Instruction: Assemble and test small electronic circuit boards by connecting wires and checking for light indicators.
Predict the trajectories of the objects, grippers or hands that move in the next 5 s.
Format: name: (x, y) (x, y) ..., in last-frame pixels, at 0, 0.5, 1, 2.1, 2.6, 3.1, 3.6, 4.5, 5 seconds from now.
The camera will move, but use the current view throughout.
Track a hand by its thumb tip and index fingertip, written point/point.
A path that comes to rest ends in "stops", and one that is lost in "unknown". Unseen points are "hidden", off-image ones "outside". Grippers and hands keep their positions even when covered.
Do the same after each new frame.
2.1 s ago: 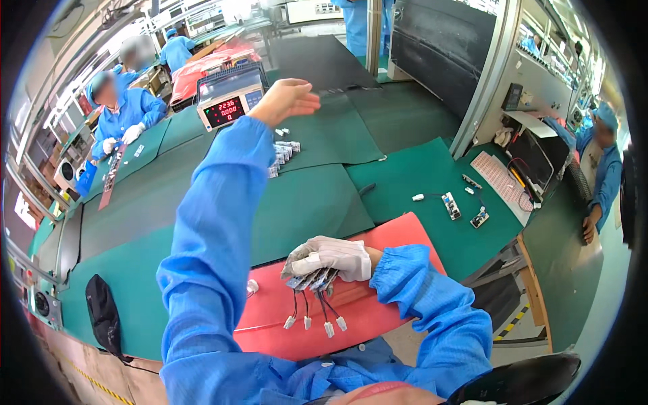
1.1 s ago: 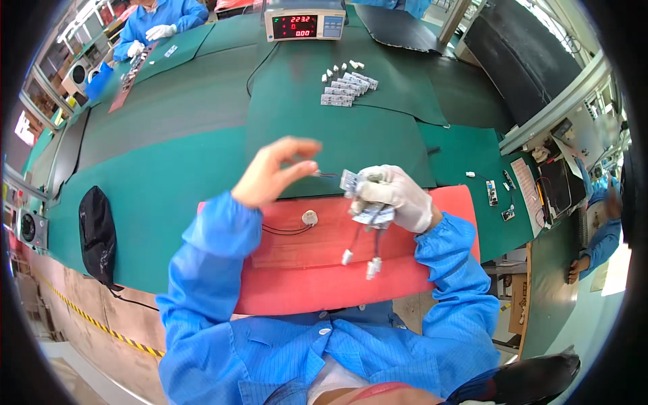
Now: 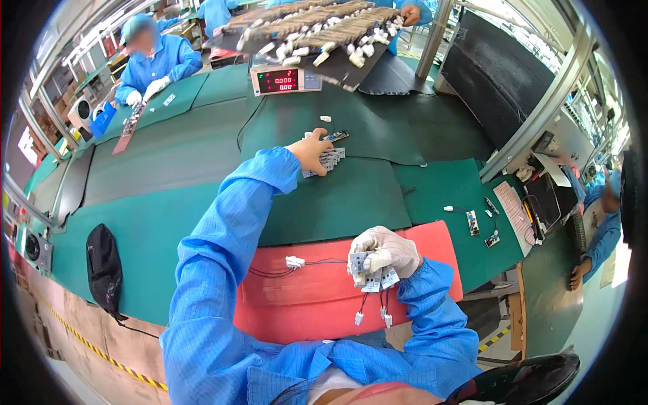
bunch of small wired circuit boards: (373, 273) (383, 285) (451, 318) (494, 265) (502, 274) (501, 281) (509, 268) (495, 259) (472, 215)
stack of circuit boards with white plugs: (326, 159) (349, 168) (400, 252) (437, 212) (443, 190) (451, 187) (479, 187) (467, 184) (457, 177)
left hand: (322, 174)/(331, 147) (346, 182)/(350, 156) (387, 270)/(404, 240) (420, 231)/(436, 208) (431, 211)/(442, 191) (444, 206)/(446, 180) (468, 207)/(474, 181) (454, 200)/(453, 195) (393, 194)/(402, 199)
right hand: (368, 266)/(353, 269) (377, 281)/(368, 288) (465, 320)/(446, 327) (508, 261)/(493, 258) (513, 257)/(482, 278) (519, 275)/(495, 289) (523, 264)/(508, 276) (511, 245)/(486, 274) (467, 188)/(442, 195)

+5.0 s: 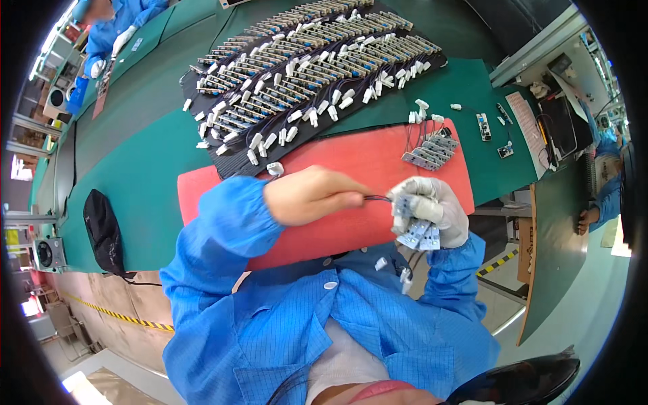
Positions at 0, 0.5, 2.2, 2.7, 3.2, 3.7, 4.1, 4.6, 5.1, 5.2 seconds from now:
bunch of small wired circuit boards: (416, 227) (346, 158) (361, 165) (352, 164) (358, 153) (338, 169) (356, 173) (362, 168) (362, 161) (364, 158)
small LED circuit board: (402, 211) (324, 122) (323, 141) (320, 134) hidden hidden hidden hidden hidden hidden
small LED circuit board: hidden hidden hidden hidden (334, 135) (316, 130) (330, 152) (325, 145) (321, 132) (313, 129)
left hand: (353, 203)/(364, 198) (296, 171)/(295, 160) (281, 170)/(278, 161) (294, 163)/(288, 151) (244, 139)/(240, 127) (291, 158)/(289, 149) (287, 171)/(283, 162) (289, 169)/(285, 159) (280, 164)/(279, 158) (272, 159)/(273, 155)
right hand: (417, 203)/(397, 199) (343, 116)/(327, 120) (352, 149)/(337, 130) (346, 122)/(338, 141) (350, 123)/(331, 120) (328, 139)/(320, 137) (347, 148)/(343, 138) (343, 135)/(339, 132) (351, 139)/(346, 130) (359, 121)/(345, 132)

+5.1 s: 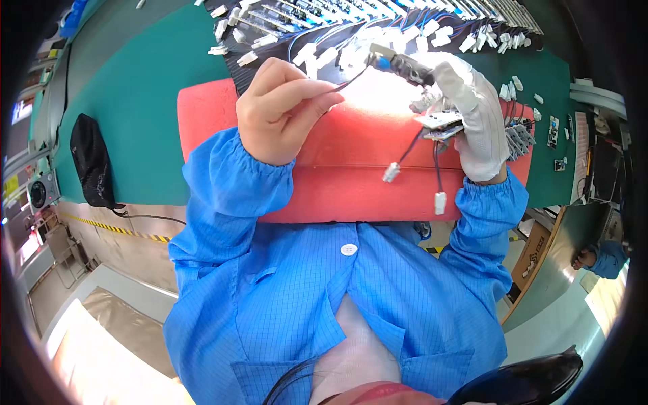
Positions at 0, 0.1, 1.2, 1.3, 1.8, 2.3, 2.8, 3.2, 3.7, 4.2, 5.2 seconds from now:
bunch of small wired circuit boards: (441, 125) (443, 120) (432, 138) (433, 140) (457, 153) (457, 154) (436, 98) (420, 61) (412, 89) (411, 86) (405, 95)
small LED circuit board: (399, 65) (381, 56) hidden hidden hidden hidden hidden hidden hidden hidden hidden
small LED circuit board: hidden hidden (422, 99) (415, 101) (397, 88) (404, 77) hidden hidden hidden hidden hidden
left hand: (324, 93)/(325, 84) (316, 84)/(320, 78) (342, 103)/(338, 87) (335, 106)/(332, 90) (336, 108)/(333, 92) (333, 105)/(332, 91) (167, 31)/(179, 17) (354, 99)/(352, 82) (335, 100)/(330, 85) (334, 102)/(327, 87) (338, 107)/(335, 95)
right hand: (439, 91)/(428, 73) (455, 72)/(423, 74) (428, 124)/(426, 86) (430, 120)/(433, 85) (443, 90)/(417, 80) (441, 99)/(431, 68) (488, 79)/(443, 64) (452, 87)/(430, 62) (425, 111)/(430, 61) (423, 111)/(428, 66) (433, 77)/(424, 74)

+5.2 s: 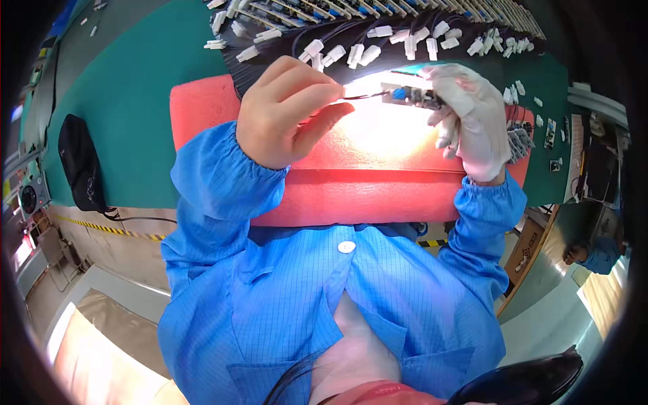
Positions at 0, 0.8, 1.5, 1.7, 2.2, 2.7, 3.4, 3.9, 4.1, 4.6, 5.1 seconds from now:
bunch of small wired circuit boards: (413, 96) (418, 74) hidden hidden hidden hidden hidden hidden hidden hidden hidden
stack of circuit boards with white plugs: (519, 143) (519, 143) (519, 143) (514, 140) (512, 143) (514, 141) (505, 153) stops
black tray with rows of circuit boards: (373, 16) (373, 16) (373, 16) (373, 16) (373, 16) (373, 16) outside outside outside (372, 1) (385, 4)
left hand: (341, 106)/(340, 93) (340, 99)/(343, 86) (157, 29)/(156, 16) (171, 30)/(166, 14) (194, 27)/(182, 10) (235, 38)/(209, 20) (200, 27)/(210, 21) (209, 18)/(225, 11) (217, 25)/(231, 16) (249, 38)/(242, 16) (250, 49)/(243, 20)
right hand: (443, 79)/(430, 74) (454, 81)/(442, 64) (495, 148)/(531, 123) (497, 139)/(524, 117) (498, 142)/(524, 114) (514, 159)/(533, 139) (317, 217)/(298, 205) (281, 88)/(267, 82) (283, 85)/(267, 80) (251, 126)/(237, 105) (290, 124)/(279, 90)

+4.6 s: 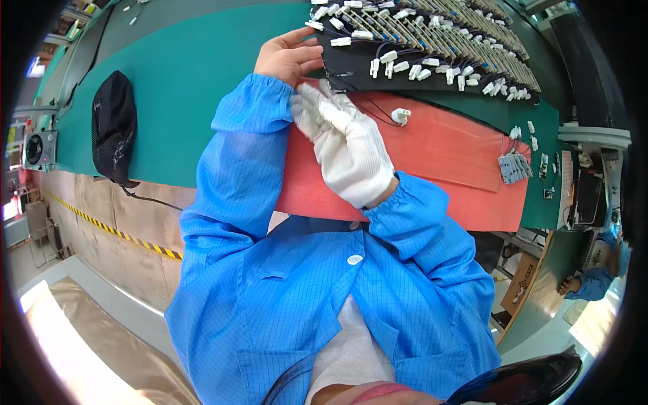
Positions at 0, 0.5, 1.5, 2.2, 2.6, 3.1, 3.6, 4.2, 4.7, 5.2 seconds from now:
stack of circuit boards with white plugs: (514, 167) (514, 167) (514, 167) (514, 167) (514, 167) (514, 167) (514, 167) (514, 167) (413, 199) (271, 103)
black tray with rows of circuit boards: (430, 43) (433, 49) (400, 31) (409, 6) (396, 24) (380, 15) (391, 18) (398, 24) stops
left hand: (319, 47)/(311, 29) (321, 55)/(315, 31) (348, 105)/(365, 84) (232, 33)/(231, 18) (268, 8)/(273, 7) (274, 33)/(281, 31) (257, 54)/(259, 41) (239, 37)/(240, 25) (204, 98)/(202, 85) (214, 104)/(214, 91)
right hand: (319, 113)/(308, 93) (346, 124)/(349, 90) (329, 161)/(340, 138) (393, 162)/(407, 123) (405, 153)/(414, 117) (453, 132)/(450, 104) (446, 100)/(452, 79) (344, 223)/(384, 186) (387, 192)/(422, 171) (275, 117)/(277, 72)

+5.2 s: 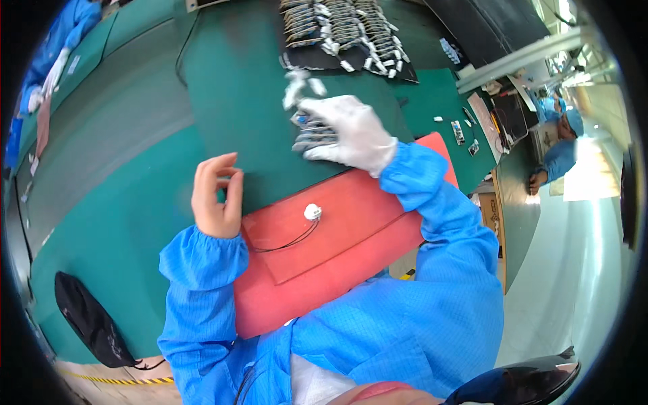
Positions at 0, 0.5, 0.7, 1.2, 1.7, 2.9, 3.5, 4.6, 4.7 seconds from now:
stack of circuit boards with white plugs: (315, 132) (328, 118) stops
bunch of small wired circuit boards: (451, 51) (451, 51) (438, 42) (440, 27) (384, 142) (404, 189) (397, 167) (417, 150) (419, 152)
white test socket with black leads: (313, 212) (313, 212) (313, 212) (313, 212) (313, 212) hidden hidden (358, 174) (374, 170)
small LED circuit board: hidden hidden hidden hidden hidden (382, 176) (363, 155) (379, 135) (362, 134)
left hand: (235, 174)/(232, 155) (198, 176)/(186, 158) (183, 195)/(168, 178) (206, 172)/(199, 150) (328, 170)/(332, 157) (327, 200)/(328, 190) (332, 195)/(328, 186) (345, 177)/(345, 173) (317, 169)/(319, 167)
right hand: (315, 150)/(306, 99) (427, 49)/(436, 46) (434, 44)/(451, 47) (448, 28)/(434, 27) (395, 123)/(345, 131) (395, 191)/(370, 161) (372, 128)/(379, 170) (400, 126)/(388, 154) (405, 137)/(383, 152)

